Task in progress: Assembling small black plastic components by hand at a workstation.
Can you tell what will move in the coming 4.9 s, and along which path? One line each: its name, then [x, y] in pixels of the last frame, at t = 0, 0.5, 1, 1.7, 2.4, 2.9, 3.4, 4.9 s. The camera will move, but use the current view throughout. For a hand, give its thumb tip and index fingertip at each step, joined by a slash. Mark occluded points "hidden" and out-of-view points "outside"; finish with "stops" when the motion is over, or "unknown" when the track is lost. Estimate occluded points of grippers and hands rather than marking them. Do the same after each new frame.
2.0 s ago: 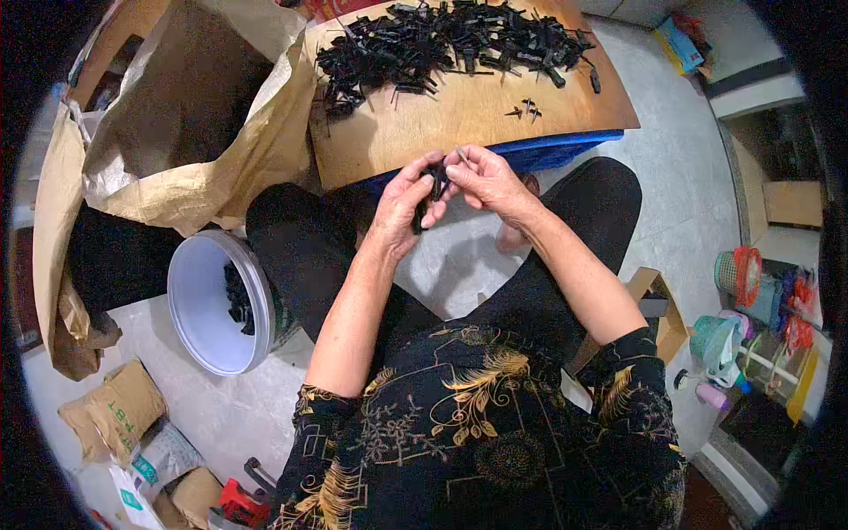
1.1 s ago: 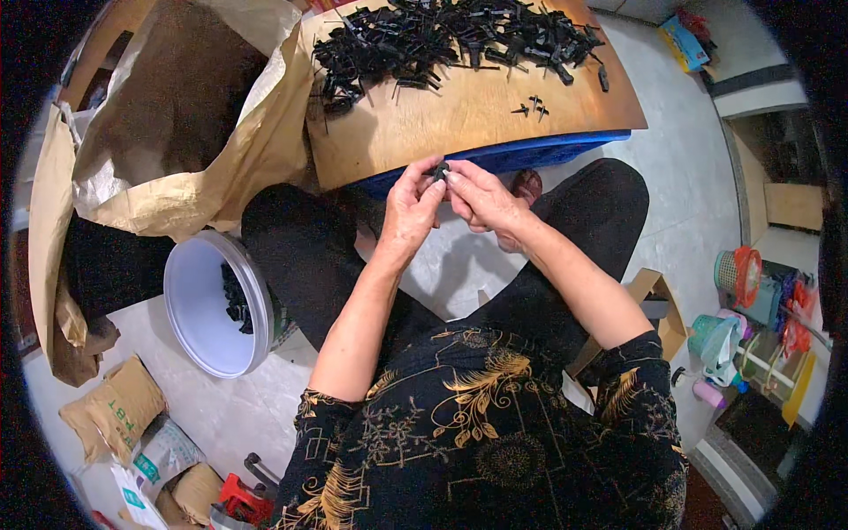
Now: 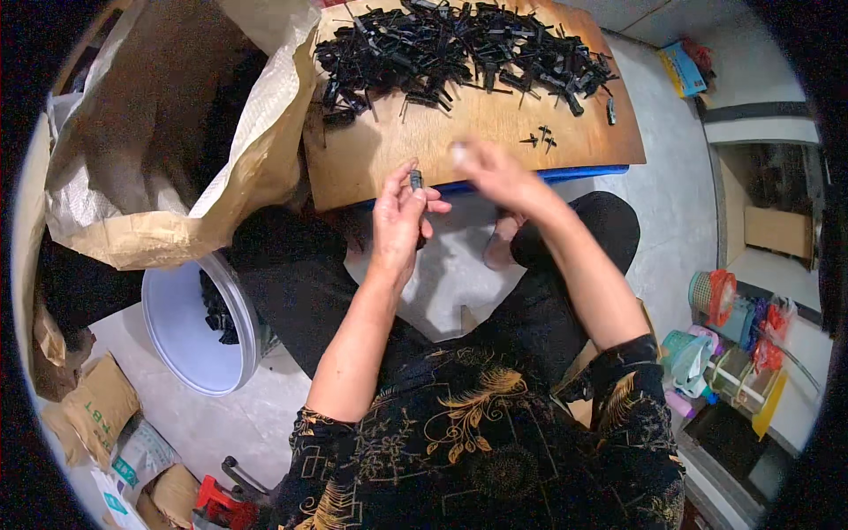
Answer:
small metal trimming blade: [458, 154] hidden hidden hidden [455, 204] [449, 188] [475, 192] [447, 212]
black plastic clip piece: [416, 180] [431, 244] [431, 252] [429, 262] hidden hidden [413, 249] hidden
black plastic clip piece: hidden [493, 83] [442, 174] [448, 197] [450, 203] [435, 183] [431, 194] [434, 214]
left hand: [425, 191]/[418, 167] [424, 180]/[430, 199] [443, 189]/[449, 175] [455, 211]/[446, 189] [451, 213]/[450, 192] [440, 194]/[434, 174] [425, 198]/[426, 176] [451, 225]/[442, 209]
right hand: [450, 160]/[451, 144] [499, 95]/[506, 92] [463, 198]/[464, 187] [470, 201]/[457, 189] [456, 207]/[445, 190] [447, 189]/[435, 181] [462, 202]/[455, 202] [450, 215]/[449, 226]

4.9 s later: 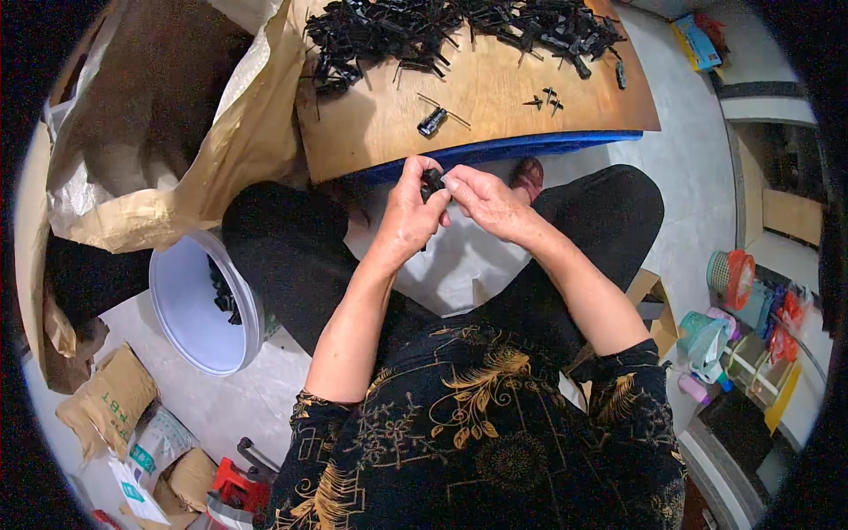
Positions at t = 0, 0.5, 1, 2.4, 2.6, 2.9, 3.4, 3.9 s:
small metal trimming blade: [445, 179] hidden hidden hidden hidden hidden hidden [474, 165]
black plastic clip piece: [432, 182] [410, 164] [173, 320] hidden hidden hidden hidden hidden
black plastic clip piece: [432, 122] [432, 122] [450, 101] [432, 186] [429, 188] [430, 187] [432, 180] [421, 180]
left hand: [450, 193]/[440, 176] [424, 172]/[406, 150] [180, 309]/[166, 309] [449, 196]/[439, 169] [446, 200]/[436, 176] [445, 201]/[434, 177] [440, 191]/[429, 168] [419, 177]/[421, 153]
right hand: [448, 182]/[449, 194] [426, 163]/[426, 170] [478, 106]/[483, 103] [455, 181]/[452, 195] [449, 192]/[452, 199] [446, 191]/[448, 199] [440, 181]/[446, 189] [459, 176]/[457, 177]

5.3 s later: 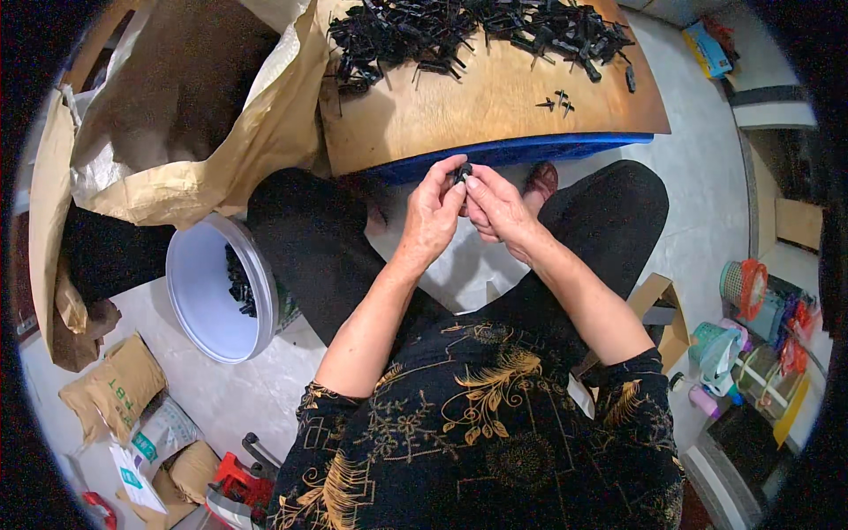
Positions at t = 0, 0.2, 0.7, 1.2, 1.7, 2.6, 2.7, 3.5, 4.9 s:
small metal trimming blade: [466, 178] [466, 176] [450, 167] [465, 118] [478, 74] hidden hidden hidden [485, 165]
black plastic clip piece: [461, 172] [461, 170] [444, 171] [427, 175] [443, 206] [441, 223] [443, 225] hidden hidden
black plastic clip piece: hidden hidden hidden hidden hidden [442, 167] [444, 169] [451, 183] [469, 182]
left hand: [461, 186]/[464, 162] [462, 185]/[464, 160] [447, 175]/[446, 155] [430, 164]/[428, 155] [437, 162]/[443, 162] [461, 176]/[446, 156] [461, 176]/[445, 157] [464, 192]/[451, 172] [477, 197]/[478, 169]
right hand: [468, 179]/[457, 176] [468, 175]/[456, 172] [449, 167]/[441, 167] [448, 82]/[464, 69] [470, 76]/[470, 86] [482, 181]/[479, 177] [483, 176]/[481, 175] [465, 186]/[466, 184] [476, 171]/[470, 176]

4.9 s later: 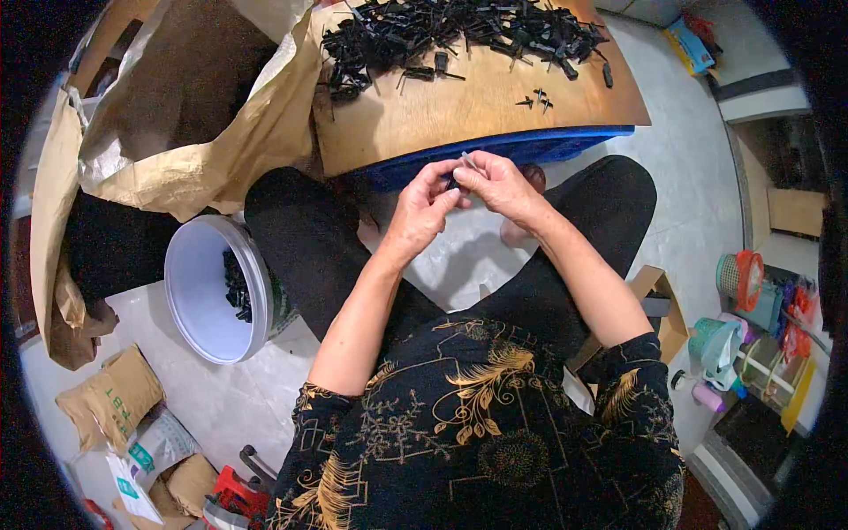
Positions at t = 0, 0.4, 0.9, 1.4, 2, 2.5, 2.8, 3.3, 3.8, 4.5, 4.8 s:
small metal trimming blade: [468, 160] [449, 172] [447, 167] [462, 124] [478, 80] [466, 112] [458, 134] [444, 175] [441, 173] [470, 158] [466, 167]
black plastic clip piece: [453, 178] [443, 168] [442, 164] [382, 154] hidden hidden hidden hidden hidden hidden hidden
black plastic clip piece: [440, 62] [440, 62] [440, 62] [440, 62] [456, 68] [438, 161] [427, 158] [437, 171] [434, 175] [429, 172] [451, 192]
left hand: [461, 191]/[462, 165] [447, 180]/[445, 156] [443, 174]/[441, 150] [390, 168]/[380, 142] [205, 267]/[183, 254] [430, 159]/[438, 148] [432, 169]/[424, 149] [447, 183]/[443, 160] [438, 182]/[438, 157] [424, 175]/[423, 153] [449, 193]/[453, 166]
right hand: [459, 166]/[454, 173] [455, 171]/[442, 165] [449, 165]/[437, 160] [433, 135]/[431, 123] [463, 86]/[470, 87] [461, 188]/[458, 183] [469, 171]/[461, 166] [447, 174]/[438, 162] [444, 173]/[436, 158] [456, 171]/[454, 175] [454, 182]/[456, 183]

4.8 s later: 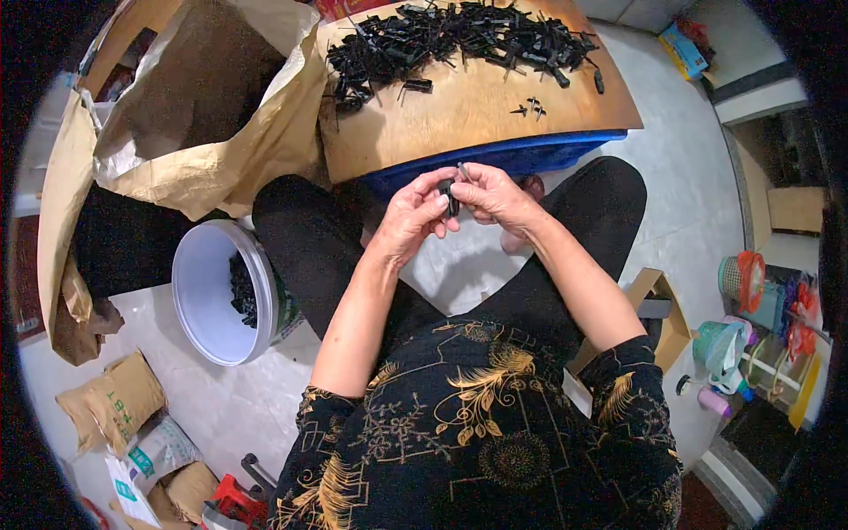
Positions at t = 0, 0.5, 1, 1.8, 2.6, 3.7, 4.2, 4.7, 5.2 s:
black plastic clip piece: [449, 196] [439, 187] [435, 189] [416, 190] [424, 225] hidden hidden [413, 203] [423, 220]
black plastic clip piece: [417, 85] [417, 85] [417, 85] [420, 87] [452, 188] [434, 184] [435, 185] [407, 170] [427, 182]
left hand: [448, 196]/[452, 172] [452, 201]/[446, 176] [451, 202]/[443, 185] [415, 165]/[421, 174] [438, 177]/[463, 175] [457, 201]/[442, 179] [452, 201]/[439, 182] [418, 168]/[413, 158] [427, 179]/[425, 166]
right hand: [452, 187]/[455, 188] [453, 184]/[455, 199] [451, 195]/[452, 204] [428, 99]/[442, 79] [474, 192]/[459, 172] [452, 189]/[454, 192] [449, 190]/[456, 195] [451, 175]/[447, 182] [453, 192]/[453, 188]

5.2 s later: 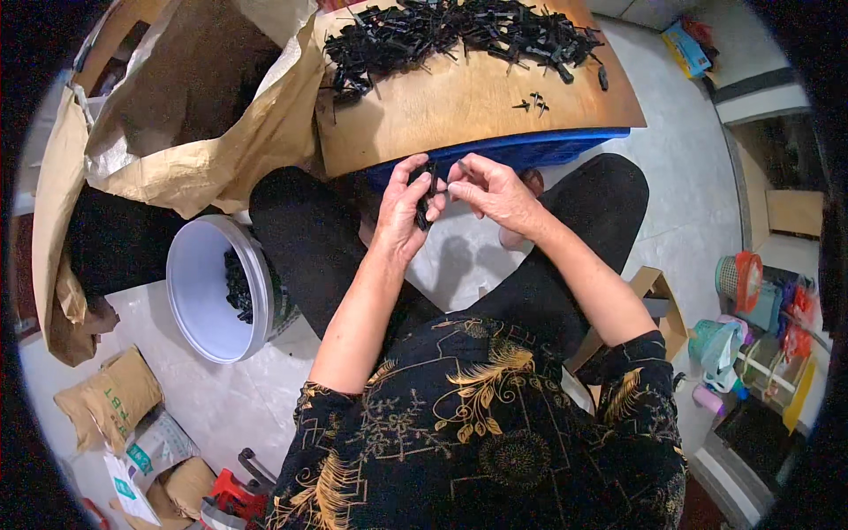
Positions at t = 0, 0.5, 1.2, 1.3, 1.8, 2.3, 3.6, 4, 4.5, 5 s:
small metal trimming blade: [462, 170] [473, 160] [446, 175] [446, 175] [442, 171] [441, 173] hidden hidden hidden hidden
black plastic clip piece: [427, 178] [454, 185] [441, 172] [441, 171] [439, 165] [439, 168] hidden hidden hidden hidden
pile of black plastic parts: [458, 33] [458, 33] [458, 33] [458, 33] [458, 33] [458, 33] [458, 33] [474, 33] [466, 45] [434, 44]
left hand: [427, 174]/[425, 160] [457, 186]/[461, 167] [443, 181]/[440, 162] [444, 181]/[441, 161] [438, 177]/[439, 160] [437, 181]/[436, 161] [366, 156]/[357, 118] [557, 56]/[555, 17] [524, 46]/[529, 30] [438, 57]/[443, 44]
right hand: [453, 187]/[453, 183] [461, 176]/[459, 179] [450, 175]/[438, 169] [450, 175]/[438, 169] [446, 170]/[434, 165] [443, 172]/[433, 168] [447, 132]/[443, 126] [439, 128]/[434, 126] [458, 128]/[446, 118] [454, 122]/[456, 110]

